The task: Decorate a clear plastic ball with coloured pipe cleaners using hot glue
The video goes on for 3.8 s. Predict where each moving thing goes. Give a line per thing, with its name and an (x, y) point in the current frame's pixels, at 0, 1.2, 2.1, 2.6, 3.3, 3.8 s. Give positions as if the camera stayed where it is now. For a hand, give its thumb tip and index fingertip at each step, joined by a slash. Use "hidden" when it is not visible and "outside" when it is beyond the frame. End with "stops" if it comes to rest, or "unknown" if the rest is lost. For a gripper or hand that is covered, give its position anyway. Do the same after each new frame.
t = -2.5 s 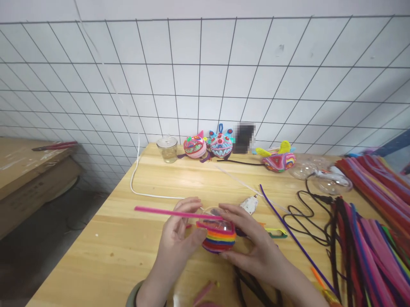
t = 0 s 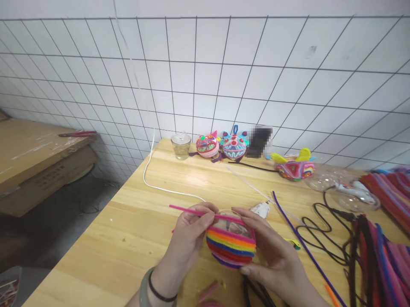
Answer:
clear plastic ball with rainbow stripes: (231, 240) (227, 245) (230, 244) (231, 226) (225, 231) (223, 230)
long pink pipe cleaner: (208, 214) (204, 217) (199, 213) (210, 201) (206, 215) (205, 212)
left hand: (216, 215)/(213, 222) (220, 222)/(217, 225) (227, 231)/(222, 211) (236, 229)/(224, 202) (225, 214)/(222, 206) (225, 216)/(220, 207)
right hand: (240, 267)/(239, 220) (231, 267)/(231, 228) (233, 261)/(231, 227) (237, 239)/(234, 215) (233, 245)/(227, 218) (233, 251)/(231, 222)

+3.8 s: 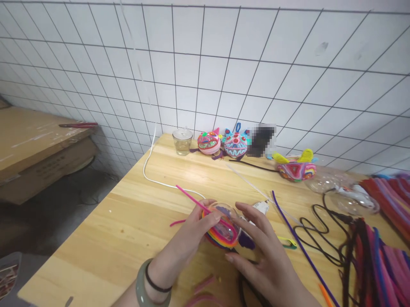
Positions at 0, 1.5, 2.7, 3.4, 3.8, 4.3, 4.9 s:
clear plastic ball with rainbow stripes: (221, 225) (223, 228) (228, 227) (228, 228) (228, 227) (229, 226) (208, 202)
long pink pipe cleaner: (204, 207) (249, 193) (255, 196) (241, 204) (241, 203) (237, 203) (208, 175)
left hand: (224, 212)/(219, 204) (227, 218)/(223, 208) (236, 249)/(229, 208) (234, 253)/(230, 209) (233, 253)/(231, 210) (232, 249)/(228, 206) (211, 203)/(206, 189)
right hand: (230, 247)/(229, 218) (232, 241)/(234, 214) (247, 231)/(237, 215) (243, 232)/(234, 218) (242, 231)/(233, 217) (242, 230)/(235, 216) (265, 228)/(265, 222)

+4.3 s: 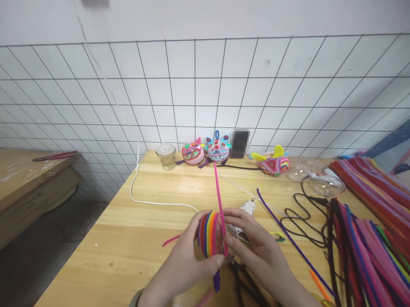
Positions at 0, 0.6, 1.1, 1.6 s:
clear plastic ball with rainbow stripes: (215, 235) (194, 214) (193, 213) (197, 216)
long pink pipe cleaner: (220, 209) (190, 187) (188, 187) (194, 188)
white hot glue gun: (247, 211) (247, 211) (244, 222) (277, 212)
left hand: (222, 257)/(214, 214) (195, 215)/(191, 201) (193, 215)/(187, 199) (200, 220)/(191, 200)
right hand: (227, 235)/(218, 223) (253, 227)/(254, 221) (260, 240)/(249, 231) (266, 226)/(265, 215)

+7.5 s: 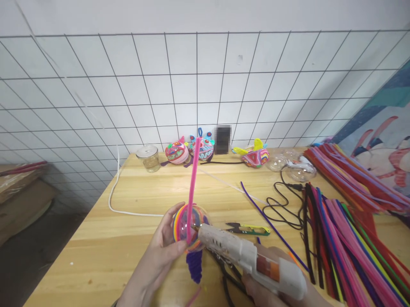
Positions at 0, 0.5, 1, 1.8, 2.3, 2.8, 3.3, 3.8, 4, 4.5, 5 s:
clear plastic ball with rainbow stripes: (190, 226) (190, 227) (192, 227) (198, 232) (199, 233) (201, 236) (202, 238) (203, 239) stops
long pink pipe cleaner: (192, 189) (221, 195) (238, 198) (243, 207) (231, 204) (233, 202) (232, 201) (223, 202) (222, 202) (215, 205) (214, 204)
white hot glue gun: hidden hidden (252, 206) (203, 232) stops
left hand: (188, 239)/(184, 204) (193, 249)/(186, 207) (197, 255)/(187, 208) (205, 257)/(193, 211) (205, 257)/(195, 213) (208, 263)/(198, 216) (208, 262)/(198, 216) (208, 264)/(198, 215) (208, 266)/(201, 218) (200, 246)/(204, 216) (203, 250)/(202, 216)

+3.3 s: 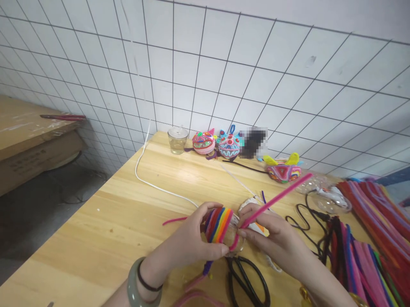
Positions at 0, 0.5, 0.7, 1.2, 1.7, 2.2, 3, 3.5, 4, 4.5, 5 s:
long pink pipe cleaner: (268, 206) (256, 204) (254, 203) (248, 204) (244, 202) (241, 203) (238, 202) (237, 202) (235, 204) stops
left hand: (229, 253)/(222, 208) (228, 255)/(221, 207) (229, 258)/(224, 211) (230, 236)/(227, 210) (229, 241)/(224, 210) (230, 243)/(223, 210) (230, 235)/(223, 211) (230, 242)/(224, 210) (227, 226)/(225, 210) (231, 247)/(224, 210) (228, 244)/(226, 211)
right hand: (238, 228)/(234, 231) (236, 228)/(235, 233) (235, 229)/(236, 234) (234, 228)/(237, 234) (233, 226)/(234, 232) (228, 229)/(231, 233) (226, 230)/(229, 233) (224, 230)/(224, 230) (224, 232)/(228, 234) (221, 230)/(222, 231) (221, 227)/(220, 230)

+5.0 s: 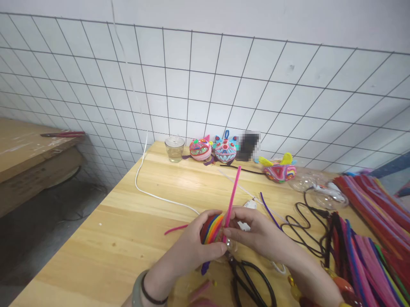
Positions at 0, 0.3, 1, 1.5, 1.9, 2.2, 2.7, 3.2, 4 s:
clear plastic ball with rainbow stripes: (218, 234) (217, 233) (216, 232) (213, 228) (213, 226) (213, 225) (213, 224) (212, 223) (211, 221)
long pink pipe cleaner: (230, 207) (229, 208) (233, 208) (237, 209) (238, 207) (238, 208) (238, 205) (233, 201) (211, 201)
white hot glue gun: (245, 223) (245, 223) (245, 223) (245, 223) (245, 223) (245, 223) (245, 223) (245, 223) (253, 226)
left hand: (229, 248)/(225, 216) (228, 243)/(225, 216) (224, 244)/(220, 214) (221, 239)/(214, 210) (220, 238)/(213, 209) (220, 236)/(212, 207) (222, 234)/(212, 207) (222, 233)/(211, 205) (216, 225)/(208, 201)
right hand: (220, 231)/(220, 234) (219, 231)/(221, 235) (221, 226)/(221, 228) (222, 225)/(224, 228) (222, 220)/(223, 224) (223, 219)/(225, 223) (222, 216)/(223, 222) (221, 214)/(221, 222) (250, 213)/(248, 217)

